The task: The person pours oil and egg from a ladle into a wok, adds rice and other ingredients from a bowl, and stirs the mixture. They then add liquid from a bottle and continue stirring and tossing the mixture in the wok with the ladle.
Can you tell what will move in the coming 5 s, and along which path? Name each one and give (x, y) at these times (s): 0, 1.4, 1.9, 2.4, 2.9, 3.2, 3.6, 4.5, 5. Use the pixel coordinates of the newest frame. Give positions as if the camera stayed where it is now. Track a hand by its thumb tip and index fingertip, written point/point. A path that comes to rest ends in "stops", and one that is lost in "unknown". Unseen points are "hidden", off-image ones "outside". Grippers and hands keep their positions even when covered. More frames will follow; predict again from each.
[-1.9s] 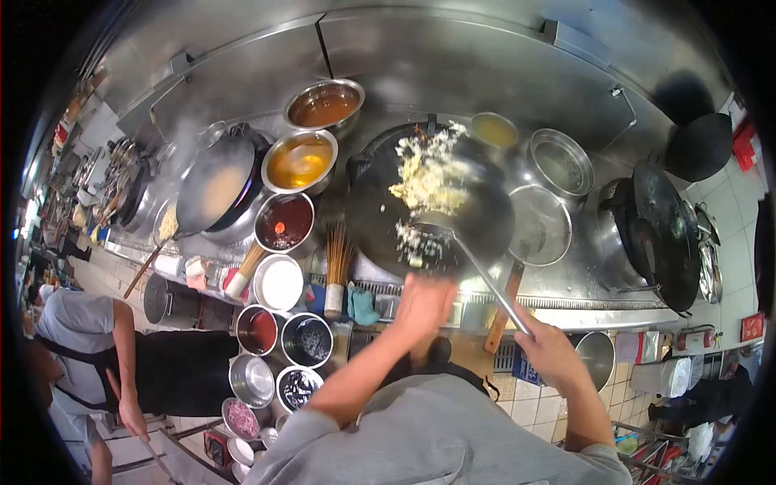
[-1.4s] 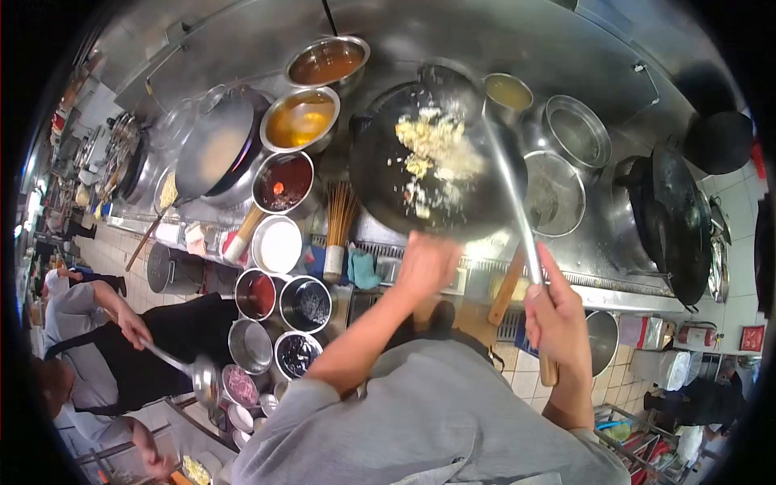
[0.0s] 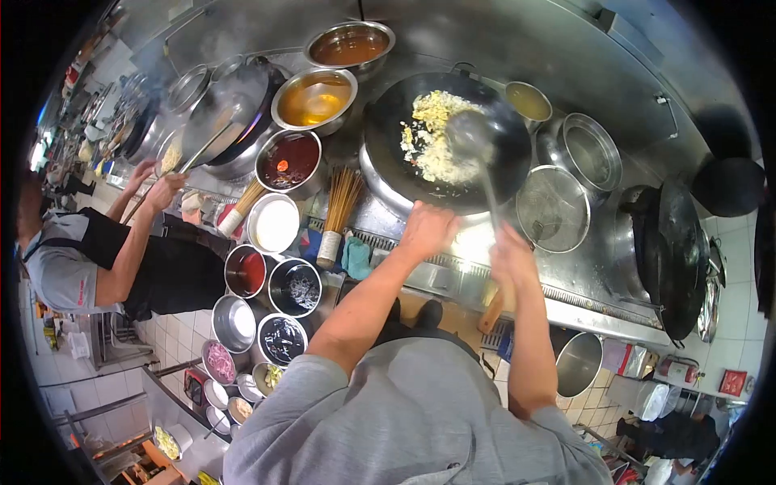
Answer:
black wok: (446, 143) (448, 143) (451, 142) (454, 176) (452, 173) (453, 160) (453, 149) (451, 140) (450, 138)
long steel ladle with wooden handle: (490, 194) (479, 153) (465, 205) (496, 191) (493, 193) (531, 196) (496, 200) (498, 167) (506, 204)
left hand: (460, 220)/(447, 226) (458, 220)/(446, 226) (459, 221)/(445, 227) (449, 277)/(440, 280) (450, 283)/(440, 286) (468, 241)/(454, 246) (429, 275)/(427, 254) (461, 223)/(451, 222) (461, 222)/(450, 223)
right hand: (499, 232)/(501, 218) (489, 192)/(496, 171) (504, 271)/(498, 242) (508, 255)/(516, 228) (504, 261)/(512, 232) (539, 286)/(542, 248) (495, 241)/(502, 219) (504, 194)/(508, 181) (518, 243)/(516, 227)

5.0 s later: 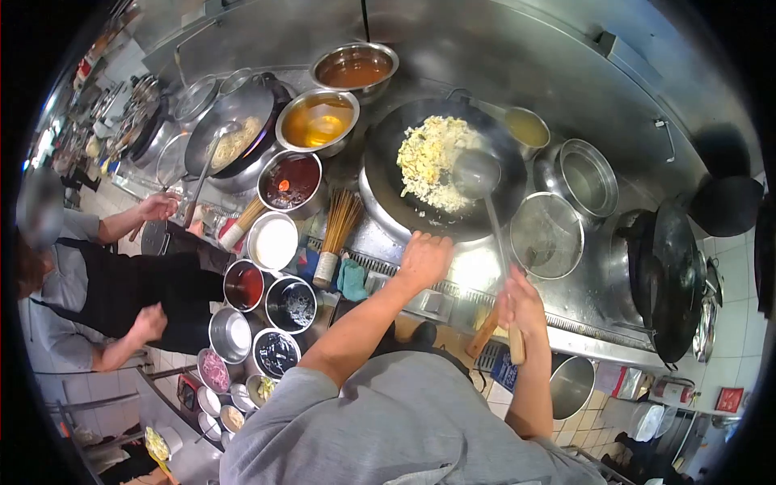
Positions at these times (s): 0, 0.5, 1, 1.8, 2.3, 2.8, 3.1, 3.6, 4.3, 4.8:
black wok: (445, 167) (442, 170) (441, 171) (445, 172) (449, 193) (449, 193) (448, 187) (445, 174) stops
long steel ladle with wooden handle: (497, 233) (474, 213) (474, 218) (460, 235) (492, 215) (483, 214) (513, 217) (474, 205) (502, 230) (484, 224)
left hand: (453, 250)/(442, 250) (454, 251)/(444, 251) (452, 249)/(442, 250) (451, 248)/(440, 251) (444, 278)/(434, 281) (441, 281)/(434, 284) (452, 262)/(440, 267) (447, 249)/(440, 252) stops
right hand: (507, 272)/(507, 256) (481, 247)/(483, 233) (478, 263)/(487, 239) (492, 296)/(485, 268) (501, 278)/(506, 253) (493, 269)/(500, 245) (521, 304)/(533, 266) (479, 241)/(483, 225) (512, 269)/(509, 255) (493, 252)/(492, 241)

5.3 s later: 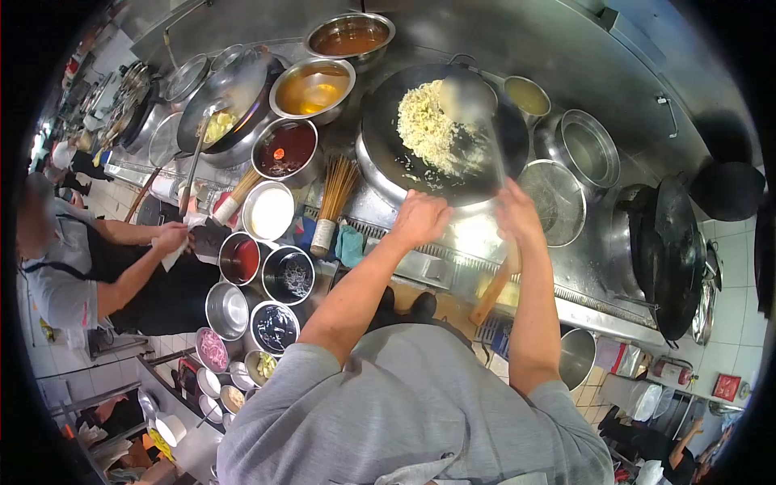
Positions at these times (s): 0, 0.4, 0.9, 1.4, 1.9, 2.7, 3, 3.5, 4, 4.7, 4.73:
black wok: (445, 133) (444, 135) (440, 135) (445, 132) (449, 156) (439, 162) (434, 140) (440, 134) stops
long steel ladle with wooden handle: (496, 153) (486, 149) (473, 145) (458, 146) (485, 240) (489, 176) (513, 159) (470, 153) (480, 158) (494, 165) (498, 162)
left hand: (451, 210)/(438, 216) (451, 211)/(438, 216) (451, 211)/(439, 215) (451, 210)/(439, 216) (451, 233)/(436, 239) (438, 273)/(429, 275) (454, 216)/(441, 221) stops
right hand: (501, 189)/(505, 178) (490, 170)/(491, 161) (481, 166)/(479, 156) (473, 194)/(478, 164) (523, 318)/(523, 273) (498, 237)/(506, 210) (525, 249)/(534, 214) (473, 187)/(479, 175) (486, 203)/(497, 178) (494, 203)/(505, 183) (495, 203)/(505, 185)

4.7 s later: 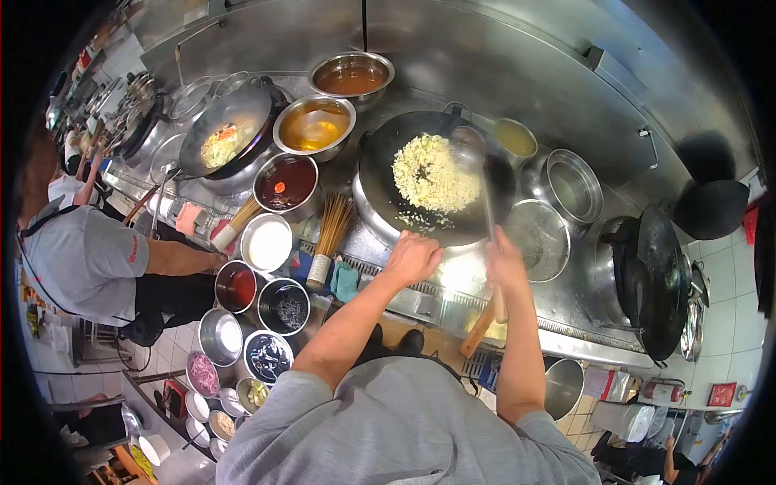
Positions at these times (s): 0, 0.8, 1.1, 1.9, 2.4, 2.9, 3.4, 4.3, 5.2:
black wok: (436, 177) (437, 177) (436, 177) (437, 176) (438, 176) (438, 177) (437, 176) (433, 210) (440, 182)
long steel ladle with wooden handle: (487, 204) (482, 243) (484, 236) (501, 198) (480, 249) (464, 244) (523, 216) (470, 226) (465, 224)
left hand: (442, 252)/(431, 256) (442, 251)/(428, 255) (441, 251)/(429, 255) (442, 252)/(431, 255) (442, 252)/(433, 250) (441, 249)/(430, 250) (442, 250)/(431, 252) (436, 315)/(424, 319) (446, 254)/(438, 253)
right hand: (484, 242)/(494, 225) (491, 280)/(491, 261) (493, 272)/(494, 256) (501, 231)/(511, 210) (524, 308)/(514, 285) (497, 292)/(493, 267) (543, 269)/(541, 244) (484, 295)/(490, 269) (471, 256)/(474, 242)

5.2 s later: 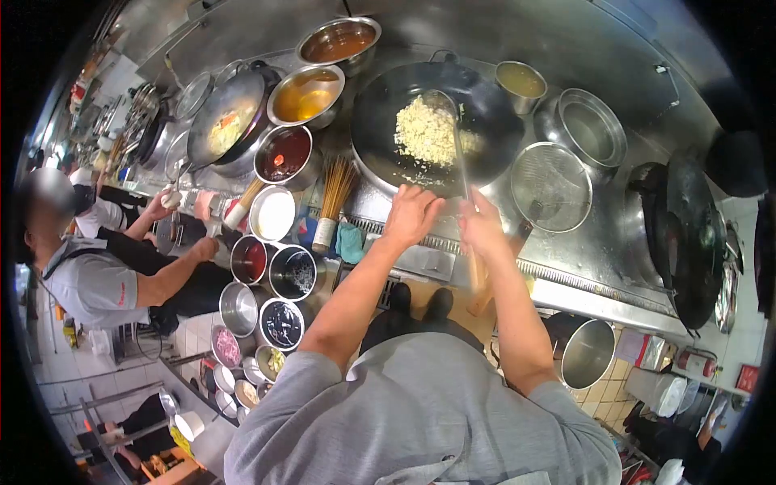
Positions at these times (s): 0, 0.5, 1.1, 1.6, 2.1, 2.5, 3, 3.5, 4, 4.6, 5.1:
long steel ladle with wooden handle: (463, 170) (472, 164) (438, 169) (493, 181) hidden hidden hidden (491, 185) (491, 185) (491, 185) hidden
squeeze bottle with white nozzle: hidden hidden outside outside outside outside (420, 255) (492, 141) (525, 183) (316, 481) outside
left hand: (439, 203)/(432, 203) (397, 331)/(392, 318) (380, 380)/(374, 376) (386, 431)/(382, 427) (422, 473)/(420, 472) (436, 470)/(436, 469) (408, 440)/(411, 440) (383, 410)/(382, 409) (408, 442)/(411, 443) outside outside
right hand: (465, 203)/(471, 189) (502, 221)/(495, 204) (468, 214)/(472, 191) (503, 185)/(501, 164) outside outside (427, 293)/(433, 240) (501, 167)/(511, 140) (510, 205)/(531, 182) outside/(312, 478) outside

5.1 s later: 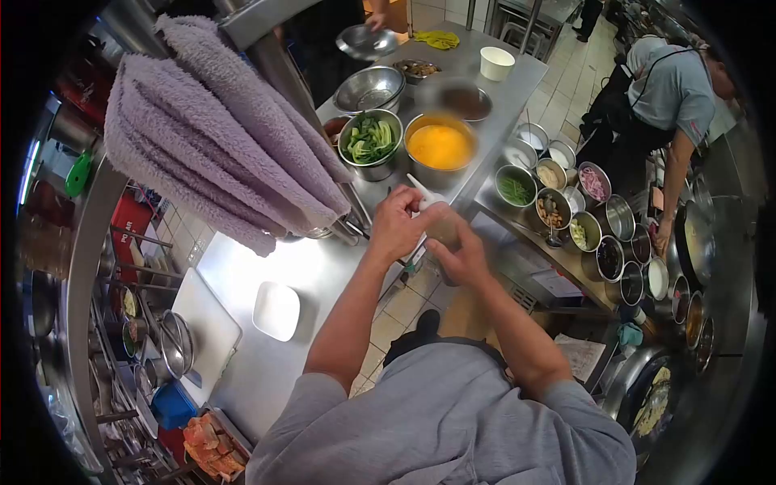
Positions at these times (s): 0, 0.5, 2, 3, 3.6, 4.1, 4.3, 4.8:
long steel ladle with wooden handle: hidden hidden (652, 424) (640, 422) (646, 425) (656, 429) (665, 432) (648, 410)
squeeze bottle with white nozzle: (441, 228) (410, 182) hidden hidden hidden hidden hidden hidden
left hand: (442, 210)/(428, 203) (430, 306)/(420, 284) (650, 412)/(660, 405) (646, 400)/(643, 394) (642, 399)/(639, 392) (640, 402)/(639, 399) (650, 410)/(649, 402) (646, 405)/(645, 398)
right hand: (430, 244)/(442, 210) (399, 189)/(411, 166) (635, 445)/(643, 443) (628, 432)/(633, 435) (635, 434)/(641, 438) (647, 435)/(650, 442) (661, 437)/(659, 441) (649, 415)/(646, 415)

